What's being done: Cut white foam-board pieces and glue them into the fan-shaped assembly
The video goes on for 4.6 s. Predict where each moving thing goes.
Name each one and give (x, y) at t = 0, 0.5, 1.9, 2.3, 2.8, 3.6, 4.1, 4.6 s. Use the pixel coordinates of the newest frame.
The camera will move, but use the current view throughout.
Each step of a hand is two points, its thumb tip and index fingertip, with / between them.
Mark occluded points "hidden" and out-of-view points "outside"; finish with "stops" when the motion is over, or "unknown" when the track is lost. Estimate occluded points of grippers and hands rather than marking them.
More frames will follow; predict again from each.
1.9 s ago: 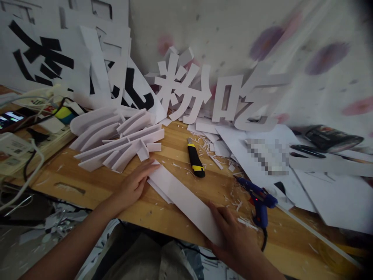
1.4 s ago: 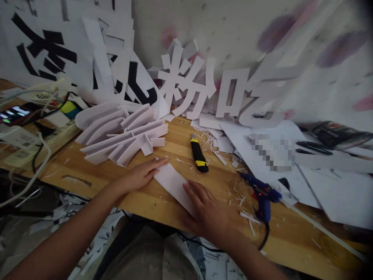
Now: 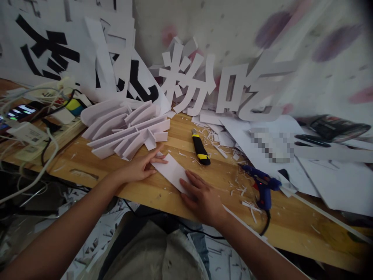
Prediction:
left hand: (155, 171)/(163, 145) (154, 170)/(164, 146) (153, 170)/(165, 149) (153, 170)/(165, 149) (153, 170)/(165, 150) stops

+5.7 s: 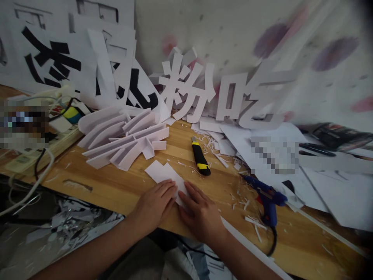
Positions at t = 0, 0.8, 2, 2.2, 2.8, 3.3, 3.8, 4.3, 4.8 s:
long white foam-board strip: (180, 186) (175, 187) (176, 187) (176, 188) (176, 188) (176, 188) (179, 190) (180, 188) (205, 214)
left hand: (173, 198)/(179, 188) (160, 187)/(171, 168) (160, 186)/(170, 168) (159, 186)/(169, 168) (160, 185)/(168, 167) (156, 185)/(171, 165) (171, 199)/(176, 186) (172, 206)/(177, 187) (172, 204)/(178, 188)
right hand: (183, 205)/(178, 193) (182, 205)/(178, 194) (182, 204)/(178, 194) (182, 204)/(178, 194) (183, 204)/(178, 194) (182, 204)/(178, 194) (182, 205)/(177, 194) (181, 204)/(178, 193) (195, 170)/(195, 167)

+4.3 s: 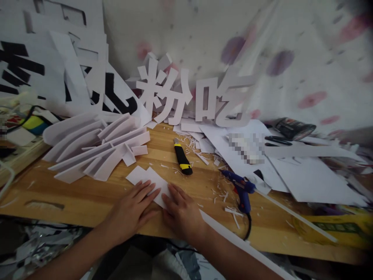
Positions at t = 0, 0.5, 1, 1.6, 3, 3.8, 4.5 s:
long white foam-board strip: (163, 191) (187, 213) (185, 210) (183, 209) (187, 213) (188, 212) (190, 213)
black and yellow utility knife: (182, 158) (181, 156) (182, 156) (169, 179) (170, 181) (175, 184) (181, 188)
left hand: (156, 210)/(160, 191) (155, 208)/(161, 192) (155, 209)/(161, 191) (153, 215)/(164, 192) (148, 208)/(165, 192) (146, 207)/(165, 192) (144, 206)/(165, 191)
right hand: (165, 208)/(161, 196) (176, 171)/(177, 169) (185, 162)/(181, 155) (176, 183)/(168, 171) (179, 187)/(168, 173) (188, 191)/(174, 178) (193, 193)/(180, 182)

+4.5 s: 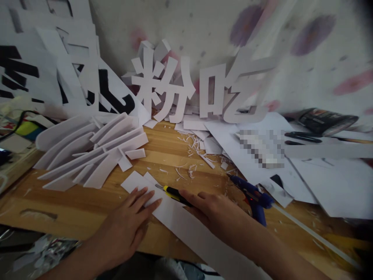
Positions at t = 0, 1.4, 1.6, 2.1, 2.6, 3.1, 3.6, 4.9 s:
long white foam-board strip: (190, 230) (194, 233) (194, 233) (195, 234) (196, 235) (199, 238) (202, 240) (190, 233)
black and yellow utility knife: (180, 198) (185, 200) (186, 202) (193, 207) (201, 213) (207, 218) (216, 224) (164, 190)
right hand: (192, 208)/(178, 193) (200, 211)/(182, 196) (205, 212)/(185, 198) (210, 219)/(192, 202) (220, 225)/(201, 208) (233, 232)/(207, 215) (242, 240)/(217, 222) (174, 198)/(162, 182)

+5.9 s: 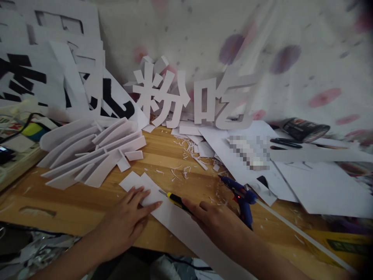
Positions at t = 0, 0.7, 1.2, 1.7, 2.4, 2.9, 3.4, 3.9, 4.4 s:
long white foam-board strip: (186, 231) (189, 233) (191, 236) (192, 240) (169, 213) (202, 173) (195, 171) stops
small tapered white foam-board pieces: (131, 182) (131, 182) (131, 182) (131, 182) (150, 187) (162, 190) (161, 173) (158, 166) (159, 183)
black and yellow utility knife: (182, 204) (195, 216) (207, 224) (203, 187) (188, 178) stops
left hand: (141, 214)/(161, 204) (140, 214)/(160, 204) (141, 214)/(161, 204) (141, 213)/(159, 202) (139, 184)/(147, 165) (161, 201)/(160, 166) (160, 188)/(158, 146) (148, 157)/(139, 140) (151, 158)/(150, 150)
right hand: (204, 215)/(182, 199) (222, 227)/(197, 212) (228, 235)/(206, 218) (215, 203)/(205, 182) (184, 229)/(176, 201) (199, 179)/(199, 166) (175, 165)/(178, 177) (167, 171)/(168, 182) unknown

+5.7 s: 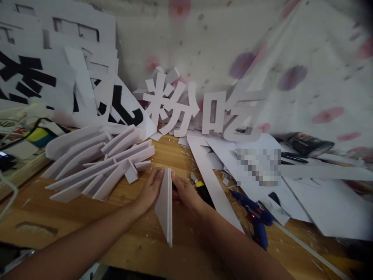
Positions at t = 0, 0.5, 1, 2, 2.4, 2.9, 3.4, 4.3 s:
small tapered white foam-board pieces: (166, 202) (162, 196) (160, 197) (162, 194) (162, 193) (163, 194) (158, 175) (160, 182)
black and yellow utility knife: (205, 194) (205, 194) (205, 194) (191, 184) (193, 184) (191, 186) (198, 177) (181, 196)
left hand: (165, 169)/(166, 176) (156, 164)/(158, 170) (155, 164)/(157, 172) unknown
right hand: (170, 170)/(173, 190) (168, 184)/(158, 197) (167, 183)/(156, 197) (187, 184)/(193, 183) (189, 172)/(186, 175) (184, 180)/(185, 173) (190, 174)/(188, 172) (176, 188)/(173, 185)

